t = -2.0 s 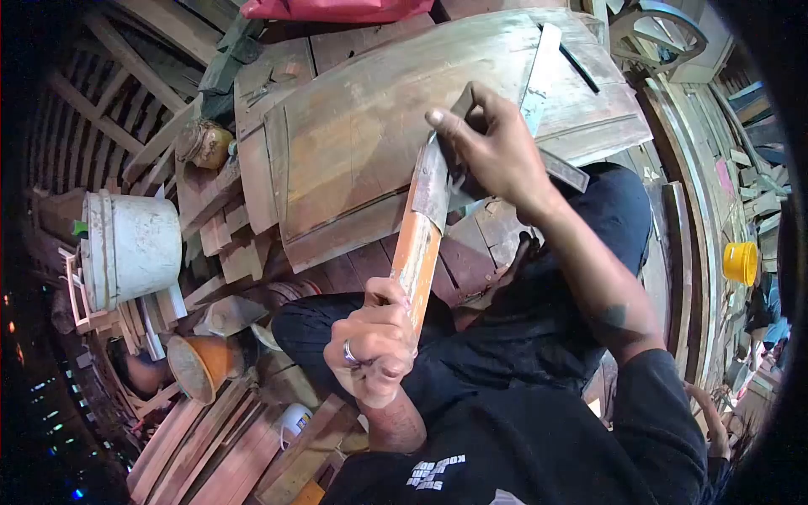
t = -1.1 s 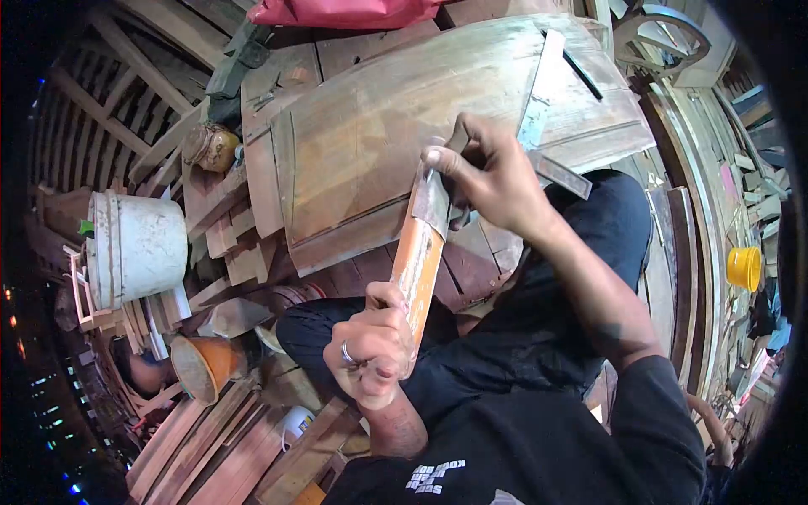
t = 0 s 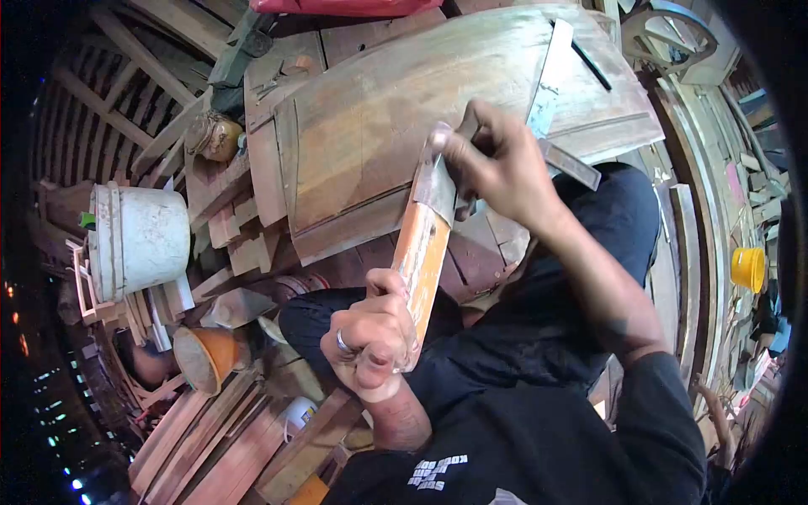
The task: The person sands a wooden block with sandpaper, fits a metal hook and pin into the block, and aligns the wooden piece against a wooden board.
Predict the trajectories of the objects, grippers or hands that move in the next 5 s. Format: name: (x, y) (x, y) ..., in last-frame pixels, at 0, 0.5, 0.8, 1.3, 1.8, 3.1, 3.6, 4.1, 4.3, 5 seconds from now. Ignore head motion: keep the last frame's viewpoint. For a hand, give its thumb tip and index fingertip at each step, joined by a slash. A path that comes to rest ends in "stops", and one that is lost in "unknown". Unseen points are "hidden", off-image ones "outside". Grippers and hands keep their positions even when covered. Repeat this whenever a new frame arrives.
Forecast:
wooden block with sandpaper-wrapped end: (422, 245) (424, 245) (426, 245) (423, 243) (421, 241) (422, 243) (424, 243) (428, 245) (425, 245) (416, 125)
bent nail metal hook: (457, 183) (456, 178) (466, 172) (463, 170) (461, 177) (463, 170) (463, 166) (464, 158) (459, 170) (496, 128)
left hand: (384, 352)/(396, 360) (393, 358)/(400, 361) (400, 366)/(403, 363) (379, 362)/(395, 361) (361, 351)/(385, 360) (379, 355)/(391, 359) (376, 352)/(392, 362) (411, 370)/(407, 360) (405, 370)/(400, 359) (380, 146)/(391, 156)
right hand: (434, 144)/(451, 149) (429, 136)/(459, 144) (442, 123)/(469, 139) (437, 122)/(467, 133) (426, 151)/(458, 154) (438, 126)/(467, 137) (436, 122)/(465, 132) (439, 108)/(472, 121) (433, 130)/(464, 139) (502, 100)/(483, 101)

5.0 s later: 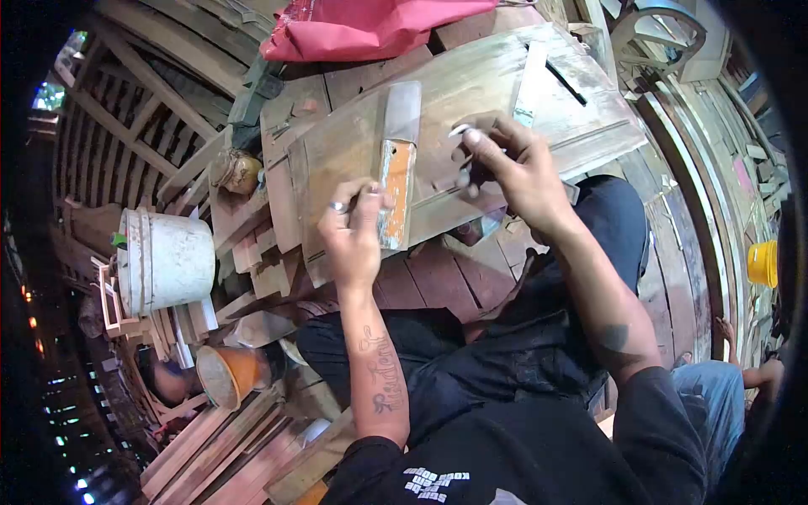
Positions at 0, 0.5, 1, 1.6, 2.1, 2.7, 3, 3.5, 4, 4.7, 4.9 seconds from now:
bent nail metal hook: (467, 158) (438, 223) (441, 226) (415, 211) (431, 222) (428, 220) stops
left hand: (369, 182)/(381, 190) (452, 230)/(428, 183) (436, 235)/(422, 193) (386, 197)/(385, 197) (414, 220)/(404, 188) (407, 217)/(399, 187) (422, 224)/(401, 184) (425, 228)/(401, 183) (423, 222)/(399, 180) (424, 224)/(401, 190) (422, 221)/(398, 182)
right hand: (468, 132)/(456, 134) (429, 202)/(428, 201) (430, 205)/(430, 206) (427, 212)/(416, 212) (435, 182)/(443, 212) (435, 185)/(435, 199) (436, 176)/(431, 189) (434, 182)/(429, 191) (436, 180)/(431, 191) (435, 180)/(429, 150) (435, 183)/(428, 147)

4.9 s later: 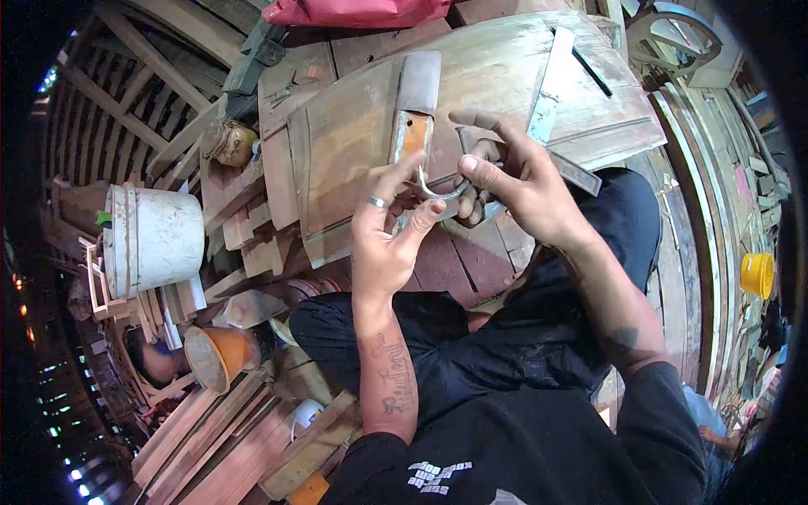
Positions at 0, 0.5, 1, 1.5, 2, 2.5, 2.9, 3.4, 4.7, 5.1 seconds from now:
bent nail metal hook: (447, 197) (447, 195) (442, 188) (435, 195) (436, 183) (427, 185) (410, 172) (410, 167) (431, 163) (475, 114)
left hand: (443, 202)/(417, 156) (445, 202)/(418, 153) (422, 190)/(411, 155) (417, 183)/(412, 177) (415, 178)/(422, 171) (420, 177)/(419, 168) (410, 173)/(411, 165) (387, 180)/(401, 155) (402, 188)/(406, 170) (411, 214)/(400, 171)
right hand: (462, 160)/(452, 121) (465, 158)/(453, 124) (463, 160)/(466, 136) (450, 186)/(465, 155) (457, 175)/(468, 142) (449, 219)/(439, 192) (433, 261)/(413, 237) (441, 246)/(424, 227) (455, 180)/(449, 170) (490, 127)/(475, 108)

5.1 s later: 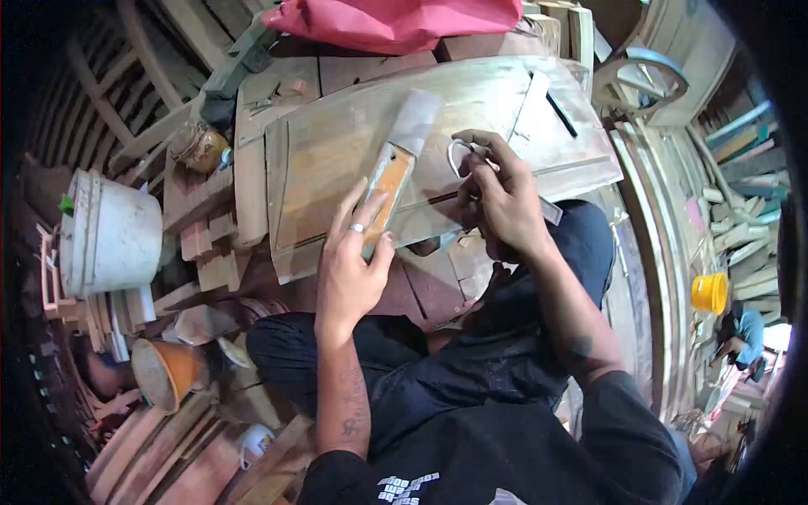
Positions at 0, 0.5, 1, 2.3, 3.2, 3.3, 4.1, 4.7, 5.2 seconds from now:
wooden block with sandpaper-wrapped end: (394, 170) (380, 208) (379, 233) (375, 254) (389, 242) (391, 242) (416, 250) (403, 257) (417, 248)
bent nail metal hook: (457, 145) (434, 114) (428, 120) (429, 156) (432, 167) (435, 169) (440, 180) (440, 187) (434, 192)
left hand: (386, 235)/(381, 192) (361, 274)/(329, 251) (386, 294)/(359, 270) (380, 304)/(352, 271) (401, 301)/(369, 256) (408, 302)/(364, 258) (391, 308)/(409, 275) (394, 310)/(404, 277) (396, 303)/(411, 288)
right hand: (470, 158)/(457, 139) (421, 111)/(430, 110) (416, 109)/(437, 118) (413, 145)/(441, 152) (426, 154)/(439, 158) (428, 158)/(441, 162) (435, 165)/(444, 161) (430, 163)/(439, 162) (423, 169)/(439, 171)

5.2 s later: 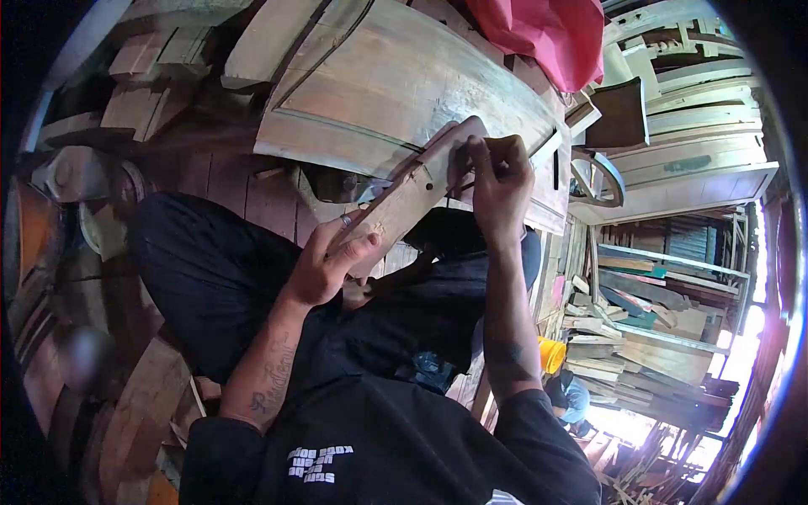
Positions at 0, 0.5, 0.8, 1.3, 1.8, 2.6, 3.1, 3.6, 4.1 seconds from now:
left hand: (367, 241)/(370, 231) (367, 240)/(367, 216) (365, 239)/(366, 218) (374, 239)/(377, 208) (369, 238)/(377, 208) (361, 235)/(364, 212) stops
right hand: (477, 139)/(482, 149) (483, 125)/(491, 140) (464, 134)/(474, 145) (471, 142)/(483, 154) (470, 150)/(481, 155) (471, 148)/(484, 156) (468, 141)/(480, 155) (462, 147)/(477, 159) (470, 145)/(481, 160)

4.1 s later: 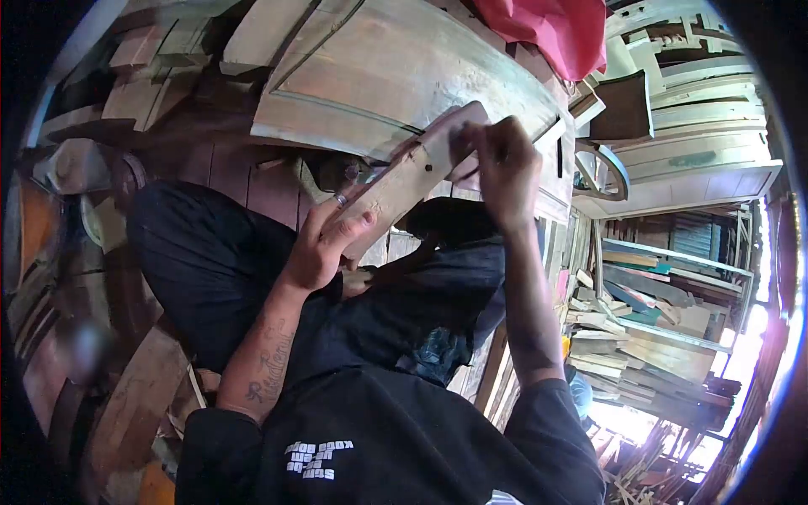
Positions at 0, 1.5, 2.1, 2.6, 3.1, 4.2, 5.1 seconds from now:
wooden block with sandpaper-wrapped end: (404, 182) (407, 182) (407, 182) (410, 181) (411, 182) (405, 177) (394, 150)
bent nail metal hook: (463, 148) (454, 152) (460, 149) (518, 124) (478, 149) (467, 145) (477, 138)
left hand: (361, 216)/(365, 197) (367, 214)/(371, 192) (366, 217)/(367, 194) (369, 227)/(363, 195) (367, 213)/(370, 199) (363, 224)/(368, 207) (383, 230)/(383, 203)
right hand: (471, 128)/(483, 143) (461, 124)/(475, 136) (467, 126)/(477, 133) (522, 117)/(522, 120) (470, 164)/(470, 141) (479, 164)/(468, 135) (481, 157)/(475, 124)

